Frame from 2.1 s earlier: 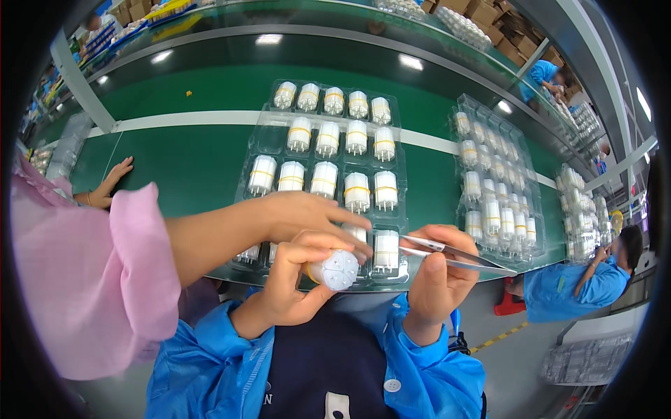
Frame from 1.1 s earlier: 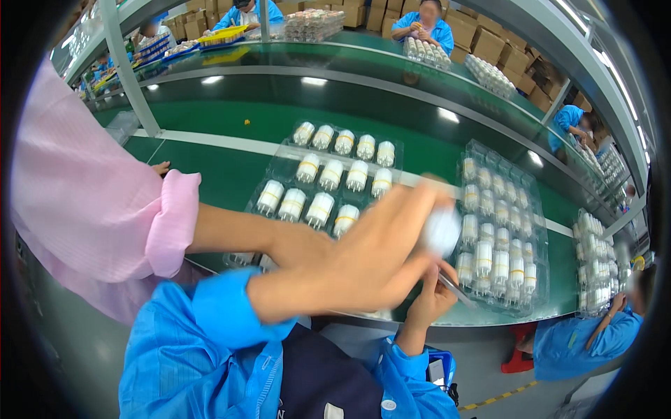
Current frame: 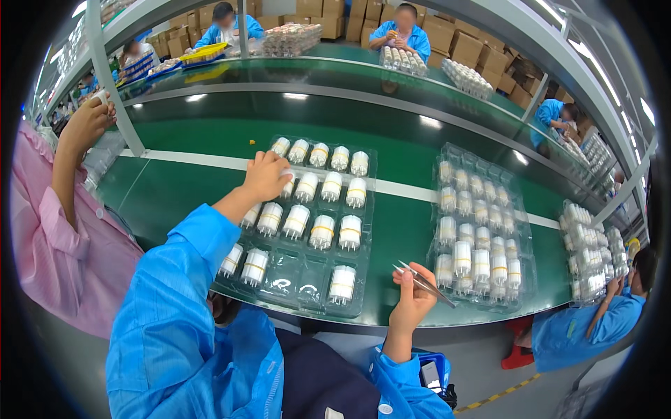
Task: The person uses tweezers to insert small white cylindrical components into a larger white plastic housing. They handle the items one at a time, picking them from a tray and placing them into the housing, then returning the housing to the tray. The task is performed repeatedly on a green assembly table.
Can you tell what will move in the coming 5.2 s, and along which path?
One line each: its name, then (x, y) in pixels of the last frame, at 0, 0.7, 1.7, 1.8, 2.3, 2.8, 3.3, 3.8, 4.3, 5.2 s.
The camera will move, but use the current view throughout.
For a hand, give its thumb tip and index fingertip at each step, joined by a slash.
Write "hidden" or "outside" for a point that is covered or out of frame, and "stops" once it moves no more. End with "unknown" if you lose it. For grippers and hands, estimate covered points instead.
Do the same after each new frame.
metal tweezers with white tips: (424, 283) (413, 289) (342, 300) (342, 300) (344, 299) (347, 307) (343, 303) stops
white cylindrical housing with yellow band: (285, 182) (292, 258) (292, 295) (292, 295) (293, 296) (293, 296) (294, 286) stops
left hand: (286, 180)/(285, 168) (299, 285)/(299, 239) (290, 315)/(307, 270) (290, 315)/(307, 271) (290, 317)/(307, 272) (294, 317)/(308, 273) (303, 297)/(296, 265) (295, 294)/(293, 263) stops
right hand: (406, 270)/(411, 264) (392, 281)/(394, 268) (304, 297)/(304, 284) (304, 296)/(305, 284) (308, 296)/(308, 282) (303, 295)/(302, 284) (307, 294)/(310, 283) (305, 293)/(305, 283) (307, 293)/(308, 282) (313, 291)/(311, 284)

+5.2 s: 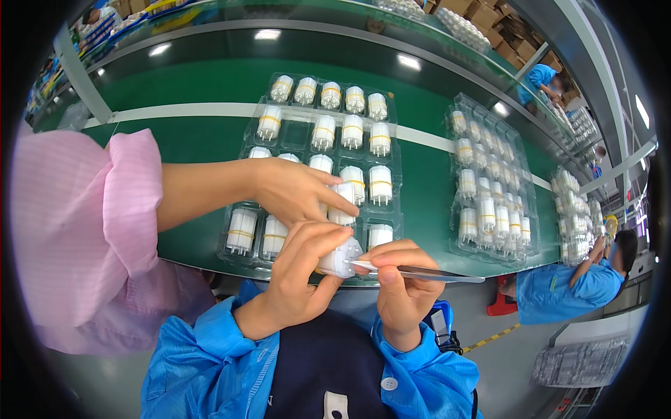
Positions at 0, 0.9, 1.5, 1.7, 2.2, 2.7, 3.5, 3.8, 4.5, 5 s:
metal tweezers with white tips: (416, 272) (422, 282) (427, 284) (426, 293) (427, 282) (426, 282) (427, 286) (423, 286) stops
white cylindrical housing with yellow band: (339, 257) (343, 267) (341, 278) (341, 278) (341, 278) (340, 276) (344, 263) stops
left hand: (341, 268)/(347, 233) (342, 279)/(356, 245) (353, 297)/(362, 256) unknown
right hand: (380, 268)/(374, 259) (368, 279)/(369, 266) (374, 280)/(378, 268) (374, 284)/(378, 272) (376, 277)/(379, 267) (375, 275)/(377, 265) (378, 280)/(381, 265) (377, 278)/(379, 266) stops

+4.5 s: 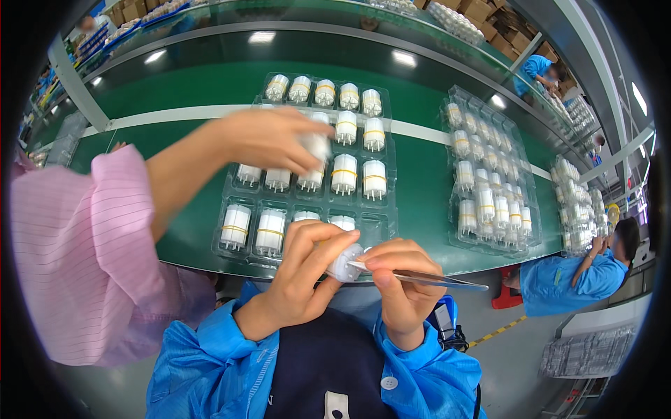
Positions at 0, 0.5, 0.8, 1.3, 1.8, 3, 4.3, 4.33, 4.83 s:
left hand: (340, 275)/(355, 233) (340, 277)/(354, 234) (340, 276)/(354, 234) (341, 284)/(352, 237) (338, 285)/(350, 237) (342, 272)/(340, 232) (339, 272)/(346, 234) (339, 272)/(346, 235) (342, 285)/(343, 240)

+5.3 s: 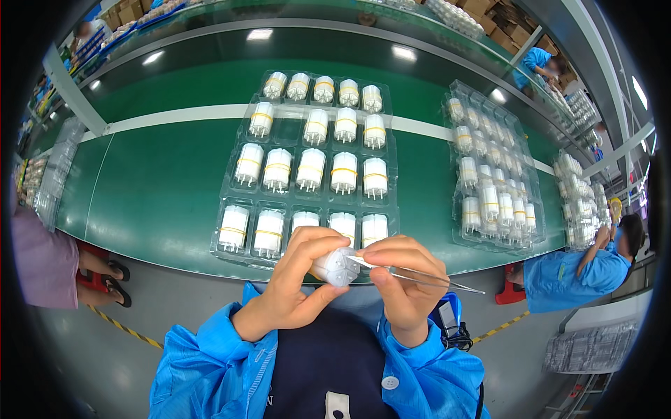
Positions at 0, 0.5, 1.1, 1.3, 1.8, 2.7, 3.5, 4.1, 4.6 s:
left hand: (343, 288)/(344, 241) (343, 286)/(343, 241) (350, 277)/(331, 236) (347, 277)/(340, 233) (342, 270)/(343, 235) (333, 274)/(344, 235) (336, 281)/(347, 238) (332, 273)/(339, 236) (341, 268)/(338, 231)
right hand: (365, 270)/(368, 255) (367, 265)/(370, 254) (358, 281)/(357, 263) (376, 271)/(378, 253) (364, 266)/(365, 255) (355, 261)/(355, 251) (368, 262)/(372, 251) (362, 263)/(364, 247) (369, 266)/(371, 252)

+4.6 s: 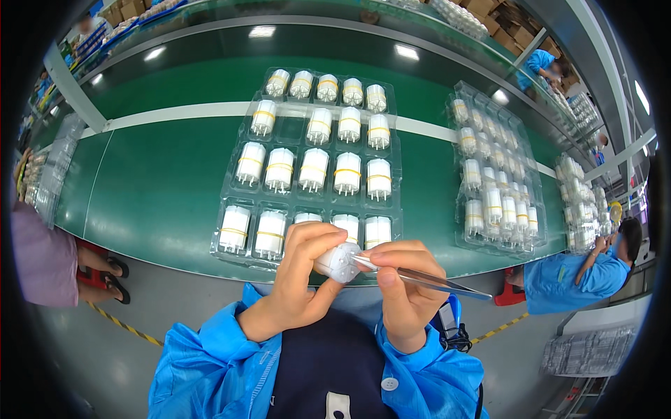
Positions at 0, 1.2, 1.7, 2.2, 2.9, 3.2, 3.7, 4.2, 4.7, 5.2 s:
metal tweezers with white tips: (421, 279) (415, 284) (462, 239) (446, 237) (452, 240) (466, 248) (430, 281) (425, 275) stops
white cylindrical housing with yellow band: (339, 262) (337, 257) (325, 252) (290, 111) (292, 116) stops
white cylindrical housing with yellow band: (319, 125) (319, 125) (319, 125) (319, 125) (330, 137) (330, 232) (345, 265) stops
left hand: (343, 271)/(341, 234) (335, 268)/(347, 234) (330, 269)/(333, 225) (300, 117)/(288, 96) (333, 154)/(333, 118) (332, 255)/(343, 203) (345, 277)/(355, 237) (337, 275)/(352, 235) (335, 274)/(354, 235) (338, 281)/(356, 237)
right hand: (373, 271)/(375, 256) (354, 263)/(356, 255) (444, 226)/(441, 215) (426, 226)/(425, 222) (434, 227)/(432, 220) (448, 244)/(444, 225) (380, 277)/(382, 262) stops

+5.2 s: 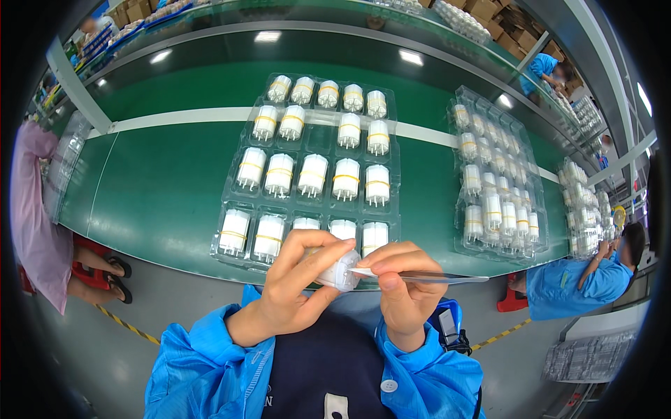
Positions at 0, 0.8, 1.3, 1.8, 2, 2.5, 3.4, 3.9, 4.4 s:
metal tweezers with white tips: (418, 277) (420, 276) (419, 279) (421, 275) (423, 274) (427, 302) (417, 279) (419, 274) (423, 270)
left hand: (334, 284)/(351, 242) (335, 287)/(352, 244) (340, 293)/(352, 245) (337, 290)/(350, 246) (336, 290)/(351, 247) (354, 285)/(339, 239) (338, 277)/(347, 236) (340, 277)/(352, 233) (345, 285)/(358, 238)
right hand: (375, 277)/(375, 266) (370, 273)/(372, 261) (370, 274)/(372, 261) (371, 270)/(371, 261) (372, 269)/(373, 260) (374, 293)/(379, 280) (370, 274)/(369, 263) (369, 268)/(369, 260) (376, 268)/(378, 255)

